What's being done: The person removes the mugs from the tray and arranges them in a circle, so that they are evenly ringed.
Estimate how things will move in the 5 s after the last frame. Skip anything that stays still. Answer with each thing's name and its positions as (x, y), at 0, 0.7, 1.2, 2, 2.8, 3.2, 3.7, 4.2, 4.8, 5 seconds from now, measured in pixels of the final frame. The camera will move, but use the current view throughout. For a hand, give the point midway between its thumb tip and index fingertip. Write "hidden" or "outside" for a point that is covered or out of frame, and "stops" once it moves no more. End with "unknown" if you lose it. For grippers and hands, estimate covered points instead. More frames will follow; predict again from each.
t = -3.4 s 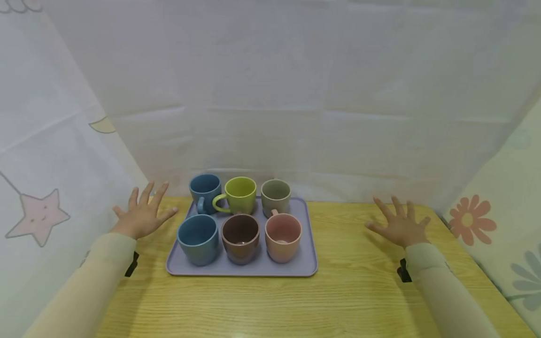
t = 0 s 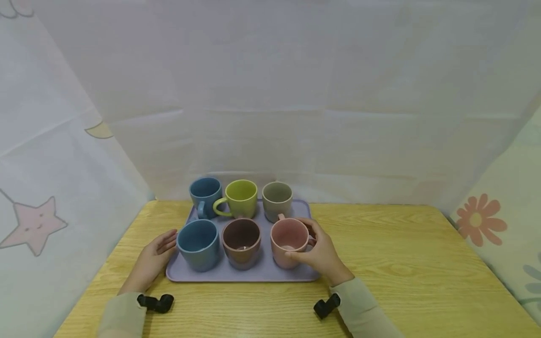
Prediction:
pink mug: (289, 242) (315, 226) (341, 216) (376, 213) (391, 215) (394, 217) stops
right hand: (284, 235) (312, 218) (338, 208) (374, 206) (386, 210) (390, 213) (398, 213) (398, 210) (402, 198) (382, 196)

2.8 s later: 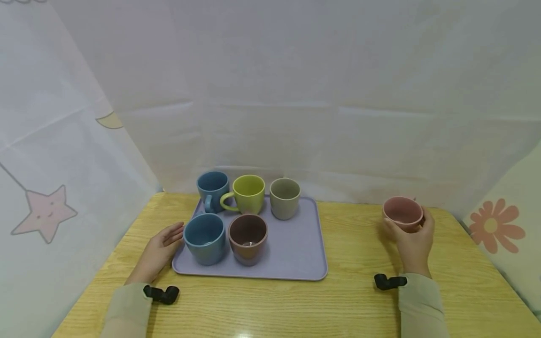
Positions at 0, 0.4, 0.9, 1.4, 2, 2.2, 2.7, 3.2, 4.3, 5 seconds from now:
right hand: (397, 212) (400, 214) (408, 216) (408, 212) (414, 200) (394, 197) (336, 202) (287, 226) (246, 231) (244, 231)

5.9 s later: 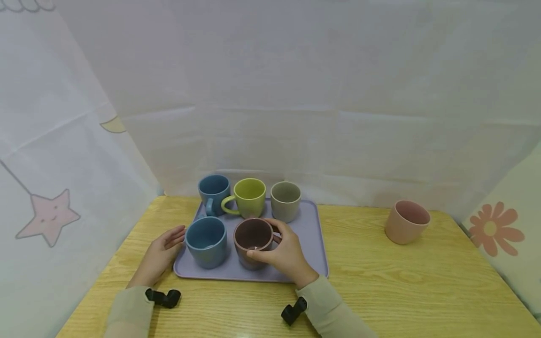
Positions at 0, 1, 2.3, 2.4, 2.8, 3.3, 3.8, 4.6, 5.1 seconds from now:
brown mug: (254, 243) (279, 227) (326, 224) (333, 224) (356, 221) (363, 224) (370, 225) (377, 230) (380, 230)
right hand: (248, 236) (274, 219) (323, 213) (329, 213) (352, 211) (359, 212) (365, 212) (372, 223) (380, 225)

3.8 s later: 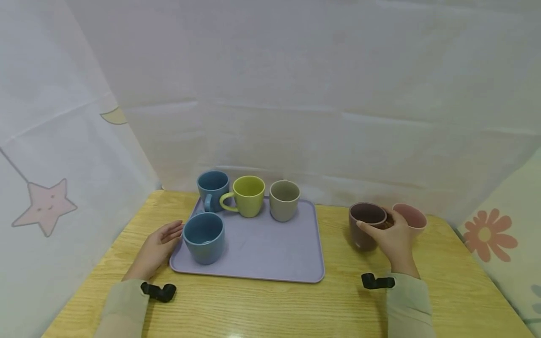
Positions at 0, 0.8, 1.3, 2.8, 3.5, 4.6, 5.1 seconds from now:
brown mug: (367, 226) (374, 232) (377, 231) stops
right hand: (363, 214) (369, 224) (377, 227) (322, 217) (288, 205) (280, 193) (283, 195)

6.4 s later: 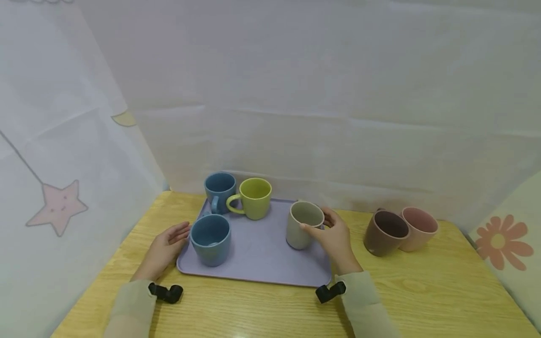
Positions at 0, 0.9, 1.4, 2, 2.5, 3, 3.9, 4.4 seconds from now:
gray mug: (304, 224) (346, 245) (360, 255) (366, 260) (377, 260) (381, 260) (380, 255) (380, 255)
right hand: (303, 216) (345, 236) (361, 244) (369, 251) (382, 256) (386, 255) (384, 252) (384, 245)

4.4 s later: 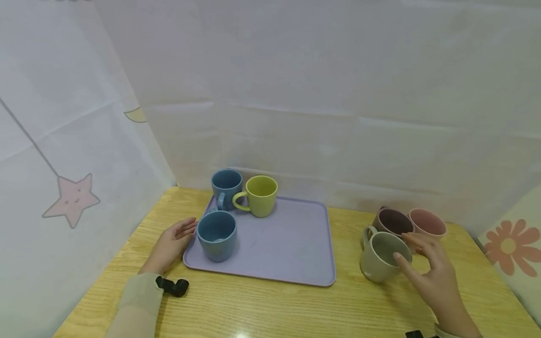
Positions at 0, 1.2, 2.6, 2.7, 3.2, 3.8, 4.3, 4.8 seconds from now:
yellow-green mug: (261, 195) (261, 195) (261, 195) (261, 195) (262, 197) (269, 209) (277, 218) (279, 221)
right hand: (390, 246) (287, 206) (256, 190) (256, 190) (257, 192) (264, 205) (272, 214) (272, 217)

